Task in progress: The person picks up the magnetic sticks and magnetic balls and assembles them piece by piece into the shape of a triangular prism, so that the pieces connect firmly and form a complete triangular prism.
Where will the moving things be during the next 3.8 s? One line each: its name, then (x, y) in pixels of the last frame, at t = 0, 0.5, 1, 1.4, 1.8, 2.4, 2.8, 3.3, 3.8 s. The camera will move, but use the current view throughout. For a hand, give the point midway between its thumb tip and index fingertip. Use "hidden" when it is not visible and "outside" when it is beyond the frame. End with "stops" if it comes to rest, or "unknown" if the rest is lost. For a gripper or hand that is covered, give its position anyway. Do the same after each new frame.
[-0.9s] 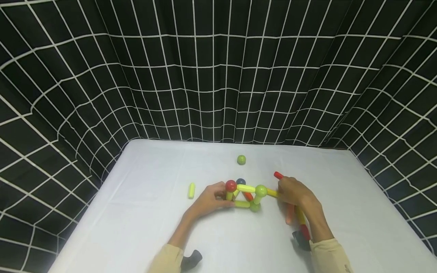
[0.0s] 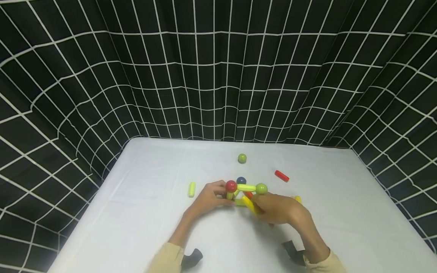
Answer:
long yellow magnetic stick: (251, 206) (240, 198) (239, 195) (242, 193) (242, 190) (241, 186) (243, 190) stops
left hand: (239, 202) (240, 202) (239, 203) (235, 192) (241, 196) (239, 191) (240, 194) stops
right hand: (260, 214) (251, 210) (254, 210) (268, 217) (254, 213) (262, 196) (259, 200) stops

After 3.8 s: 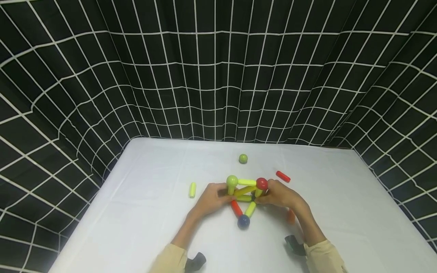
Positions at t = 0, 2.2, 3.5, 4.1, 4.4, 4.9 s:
short red magnetic stick: hidden (320, 215) (246, 216) stops
right hand: (259, 200) (312, 207) (251, 221) (261, 197) (285, 173) (253, 164)

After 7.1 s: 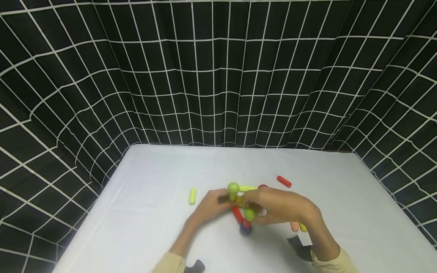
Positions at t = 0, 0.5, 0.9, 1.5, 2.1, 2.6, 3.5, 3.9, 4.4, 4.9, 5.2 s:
short red magnetic stick: (284, 181) (285, 182) (285, 182) (289, 188) (281, 187) (263, 203) (258, 203) stops
left hand: (242, 200) (242, 201) (242, 201) (242, 201) (242, 201) (242, 201) (242, 202) (243, 202) (243, 201) (212, 185) (196, 197)
right hand: (254, 216) (263, 199) (290, 187) (296, 192) (285, 192) (269, 207) (264, 207) (265, 193) (262, 208) stops

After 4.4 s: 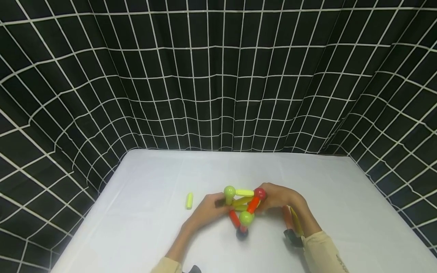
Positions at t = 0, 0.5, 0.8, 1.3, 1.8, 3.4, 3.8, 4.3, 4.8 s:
magnetic stick-and-ball frame: (244, 208) (244, 209) (244, 209) (244, 209) (245, 209) (240, 189) stops
short red magnetic stick: (244, 227) (243, 228) (243, 228) (243, 227) (244, 228) (254, 199) (252, 199) hidden hidden
green magnetic ball: (246, 218) (246, 218) (246, 218) (246, 218) (246, 218) (256, 190) stops
short red magnetic stick: (254, 205) (253, 205) (254, 204) (254, 204) (254, 204) (246, 179) stops
short lime magnetic stick: (190, 200) (188, 198) (187, 197) (227, 202) (237, 207) (241, 190) stops
long orange magnetic stick: (287, 218) (287, 218) (287, 218) (287, 218) (287, 218) (277, 215) (269, 215) (239, 205) (236, 200)
left hand: (239, 205) (208, 188) (192, 201) (229, 202) (241, 207) (237, 201) stops
right hand: (258, 211) (259, 212) (260, 211) (259, 211) (258, 211) (285, 214) (285, 218) (254, 217) (245, 205)

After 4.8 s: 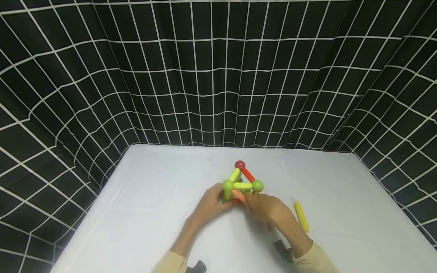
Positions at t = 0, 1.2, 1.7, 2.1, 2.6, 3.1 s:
green magnetic ball: (257, 186) (234, 189) (230, 183) stops
short red magnetic stick: (248, 175) (246, 182) stops
short lime magnetic stick: (242, 186) (233, 176) (236, 172) stops
long yellow magnetic stick: (301, 216) hidden hidden (287, 216) (243, 198) (240, 194)
right hand: (248, 201) (251, 214) unknown

